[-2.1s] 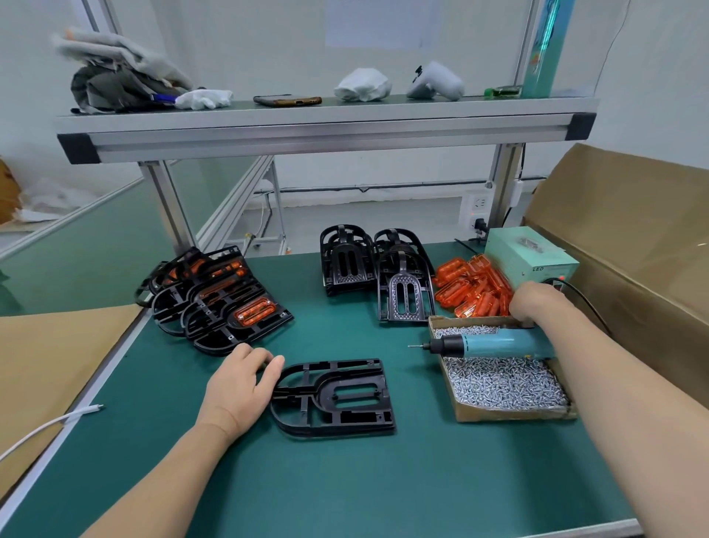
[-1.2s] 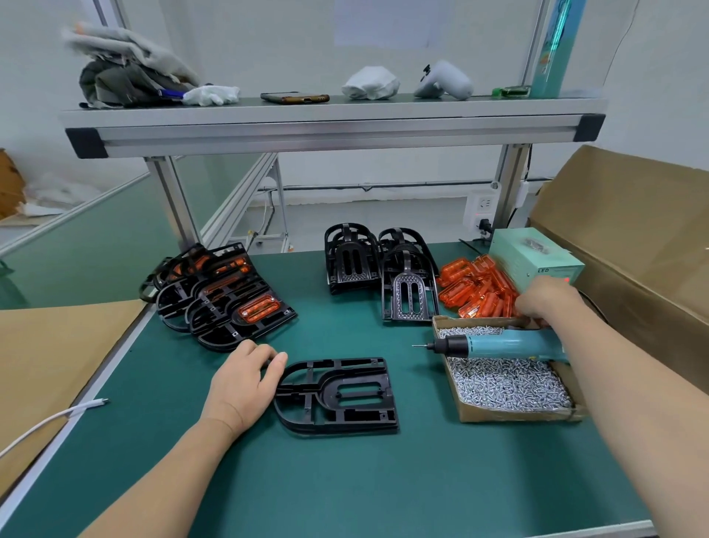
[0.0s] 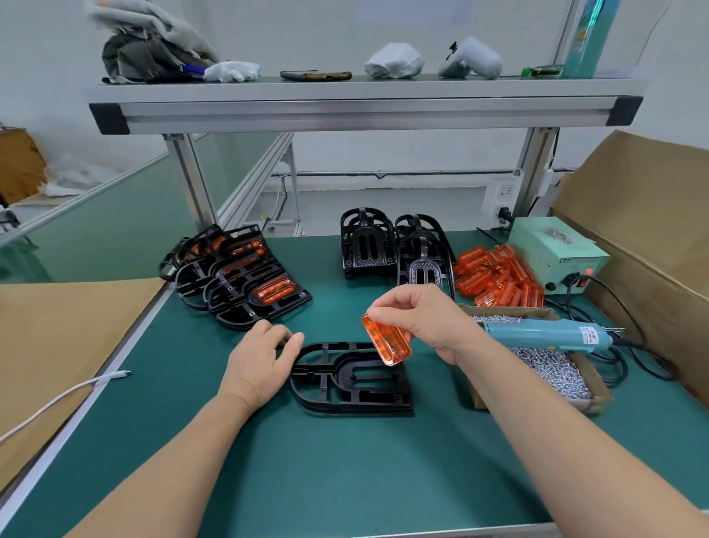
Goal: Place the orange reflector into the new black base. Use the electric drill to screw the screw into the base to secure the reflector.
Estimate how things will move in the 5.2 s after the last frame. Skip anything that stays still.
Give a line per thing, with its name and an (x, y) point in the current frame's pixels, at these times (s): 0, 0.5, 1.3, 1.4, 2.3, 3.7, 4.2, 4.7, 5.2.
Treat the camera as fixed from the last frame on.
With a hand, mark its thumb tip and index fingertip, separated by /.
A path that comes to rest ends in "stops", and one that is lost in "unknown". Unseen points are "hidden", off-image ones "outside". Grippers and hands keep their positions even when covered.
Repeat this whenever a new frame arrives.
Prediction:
orange reflector: (387, 338) (375, 360) (362, 359) (363, 356) (360, 347) (372, 377) (385, 377) (395, 378) (388, 376)
teal electric drill: (530, 335) (530, 335) (530, 335) (530, 335) (530, 335) (530, 335) (530, 335) (537, 333) (572, 294)
left hand: (297, 334)/(294, 345) (301, 337)/(295, 347) (302, 337)/(293, 347) (302, 337)/(293, 347) (301, 336)/(294, 346) (301, 336)/(296, 344) (387, 361)/(394, 357) (397, 374)/(401, 367) (487, 354)/(485, 340)
right hand: (369, 314)/(372, 315) (356, 338)/(362, 330) (352, 335)/(368, 331) (354, 333)/(368, 330) (382, 346)/(381, 330) (388, 367)/(394, 358) (478, 338)/(480, 334) (509, 326)/(510, 330) (555, 271)/(546, 289)

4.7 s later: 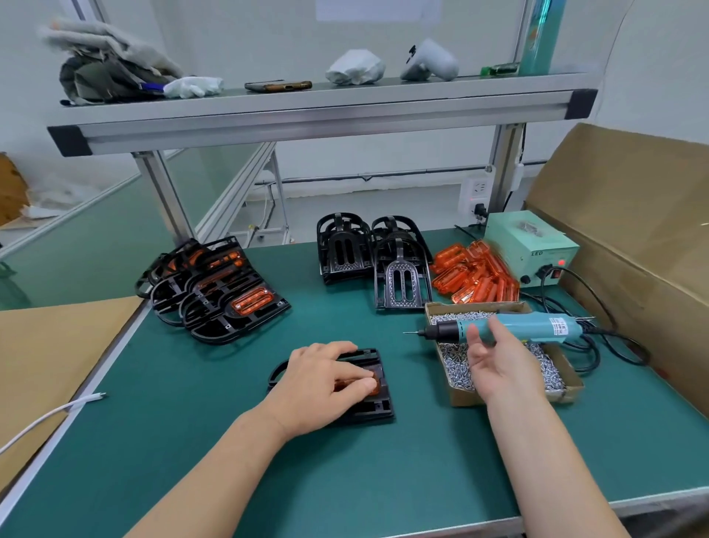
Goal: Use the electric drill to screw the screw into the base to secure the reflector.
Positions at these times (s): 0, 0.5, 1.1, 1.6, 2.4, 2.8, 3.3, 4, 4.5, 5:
teal electric drill: (504, 328) (533, 288) (526, 283) (524, 282) (466, 290) (466, 291) (464, 299) (421, 270) (393, 272) (358, 274)
small silver screw: hidden hidden hidden (440, 325) (370, 372) (369, 372) (365, 373) hidden hidden hidden
left hand: (371, 378)/(378, 370) (461, 352)/(460, 338) (472, 362)/(472, 359) (448, 340)/(452, 334) (365, 377)/(361, 335) (365, 378)/(359, 334) (352, 379)/(359, 338) (379, 408)/(350, 390) stops
right hand: (482, 322)/(484, 326) (521, 265)/(515, 284) (520, 253)/(512, 265) (512, 250)/(504, 263) (439, 269)/(448, 281) (439, 272)/(448, 281) (440, 278)/(446, 291) (389, 262)/(398, 274) (363, 269)/(374, 281) (330, 284)/(340, 285)

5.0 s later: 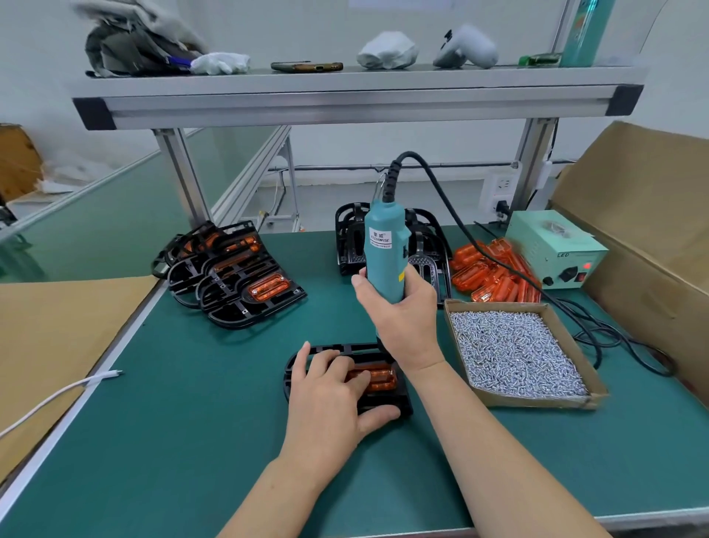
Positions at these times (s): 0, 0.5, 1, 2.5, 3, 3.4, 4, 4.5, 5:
teal electric drill: (387, 266) (383, 269) (443, 253) (550, 326) (549, 328) (546, 326) (503, 295) (474, 273) (469, 274)
small silver screw: hidden hidden hidden hidden hidden (452, 321) (370, 342) (367, 349) (362, 349)
left hand: (397, 403)/(364, 386) (397, 403)/(365, 387) (398, 404)/(367, 387) (475, 345)/(480, 348) (473, 338)/(484, 345) (442, 325)/(454, 320) (373, 337)/(366, 345) (365, 359)/(364, 350) (361, 360)/(357, 351)
right hand: (356, 275)/(365, 277) (350, 281)/(371, 289) (402, 248)/(414, 254) (553, 293)/(544, 303) (554, 293)/(544, 305) (551, 290)/(542, 300) (495, 260)/(493, 269) (456, 243)/(461, 250) (449, 245)/(455, 254)

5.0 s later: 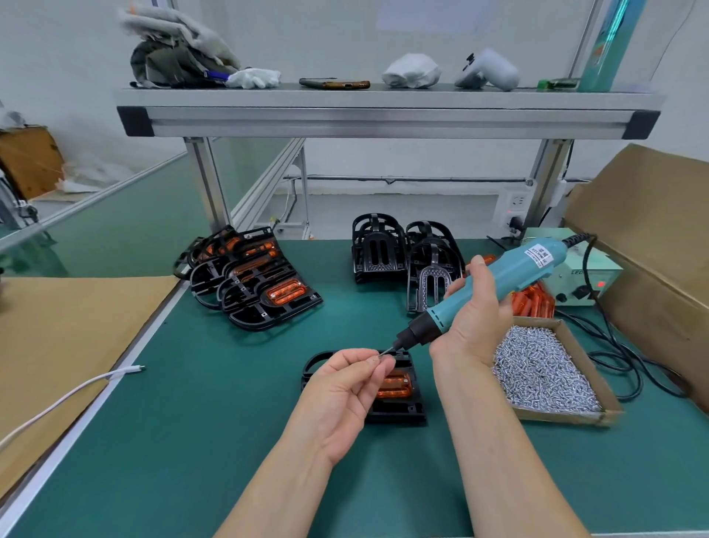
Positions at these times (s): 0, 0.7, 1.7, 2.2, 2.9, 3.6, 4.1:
teal electric drill: (487, 286) (485, 291) (476, 299) (455, 270) (381, 269) (353, 271) (351, 274)
small silver screw: (381, 355) (380, 357) (368, 359) (366, 363) hidden hidden hidden
left hand: (380, 366)/(376, 356) (380, 370)/(375, 360) (370, 362)/(367, 320) (369, 404)/(321, 328) (374, 421)/(315, 330) stops
right hand: (469, 257)/(474, 266) (468, 262)/(474, 269) (460, 269)/(466, 279) (431, 250)/(439, 261) (351, 268)/(363, 275) (322, 284)/(332, 286) (318, 288)/(333, 289)

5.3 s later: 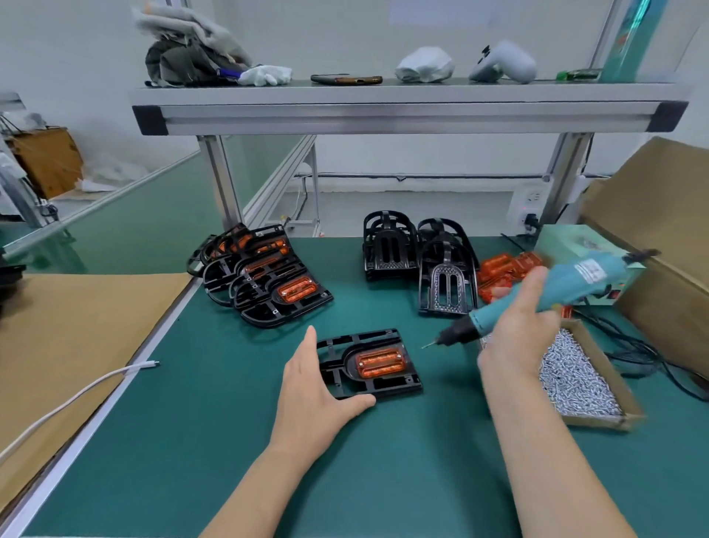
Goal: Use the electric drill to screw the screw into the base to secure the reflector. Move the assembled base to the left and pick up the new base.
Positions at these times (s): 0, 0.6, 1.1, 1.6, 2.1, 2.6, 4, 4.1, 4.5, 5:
black plastic pedal base: (360, 365) (350, 360) (329, 347) (286, 316) (274, 307) (281, 314) (276, 321) stops
orange reflector: (380, 362) (369, 355) (346, 340) (301, 310) (290, 300) (297, 306) hidden hidden hidden (295, 313)
teal electric drill: (539, 295) (561, 339) (564, 343) stops
black base with orange reflector: (285, 296) (285, 296) (285, 296) (284, 287) stops
left hand: (376, 397)/(310, 324) (364, 388)/(297, 324) (345, 373)/(275, 317) (296, 344)/(240, 299) (275, 334)/(230, 282) (283, 337)/(240, 284) (348, 255)/(337, 244) (354, 256)/(341, 246) (364, 263)/(365, 263) (349, 262)/(351, 259)
right hand: (541, 267)/(528, 282) (552, 325)/(559, 327) (497, 344)/(521, 331) (398, 361)/(402, 336) (383, 351)/(383, 337) (384, 352)/(380, 342) (389, 350)/(382, 345) stops

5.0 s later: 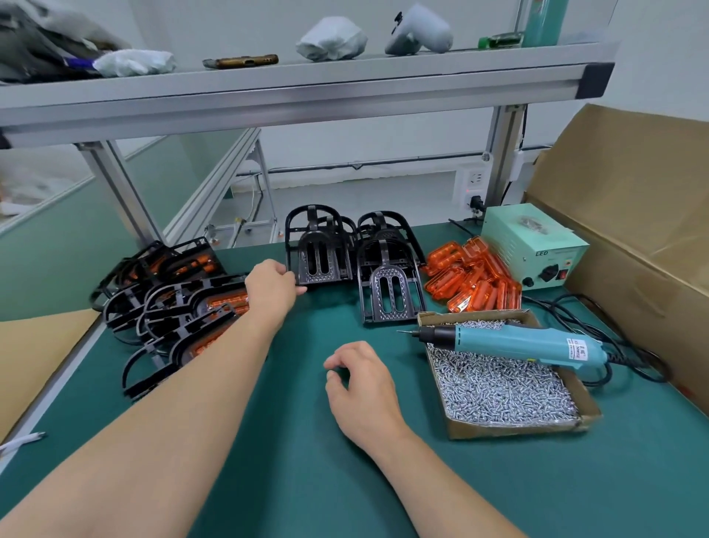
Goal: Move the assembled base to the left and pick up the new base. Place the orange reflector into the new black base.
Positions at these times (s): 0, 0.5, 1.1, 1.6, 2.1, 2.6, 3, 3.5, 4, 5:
black plastic pedal base: (319, 245) (317, 296) (296, 339) (290, 375) (306, 401) (310, 420) (323, 422) (324, 420) (323, 420) (318, 423)
orange reflector: hidden hidden hidden hidden hidden hidden hidden hidden (436, 271) (313, 352)
left hand: (282, 273)/(285, 270) (289, 342)/(295, 339) (229, 362)/(244, 349) (250, 388)/(241, 351) (260, 394)/(263, 365) (263, 391)/(274, 373) (265, 391)/(283, 378) (268, 389)/(284, 381) (267, 389)/(283, 380) (284, 375)/(274, 338)
right hand: (334, 371)/(325, 368) (336, 337)/(354, 318) (346, 358)/(335, 339) (350, 391)/(325, 368) (342, 366)/(343, 351) (341, 368)/(347, 365) (432, 275)/(439, 258) (470, 288)/(465, 282) (438, 255)/(445, 257) (332, 368)/(325, 348)

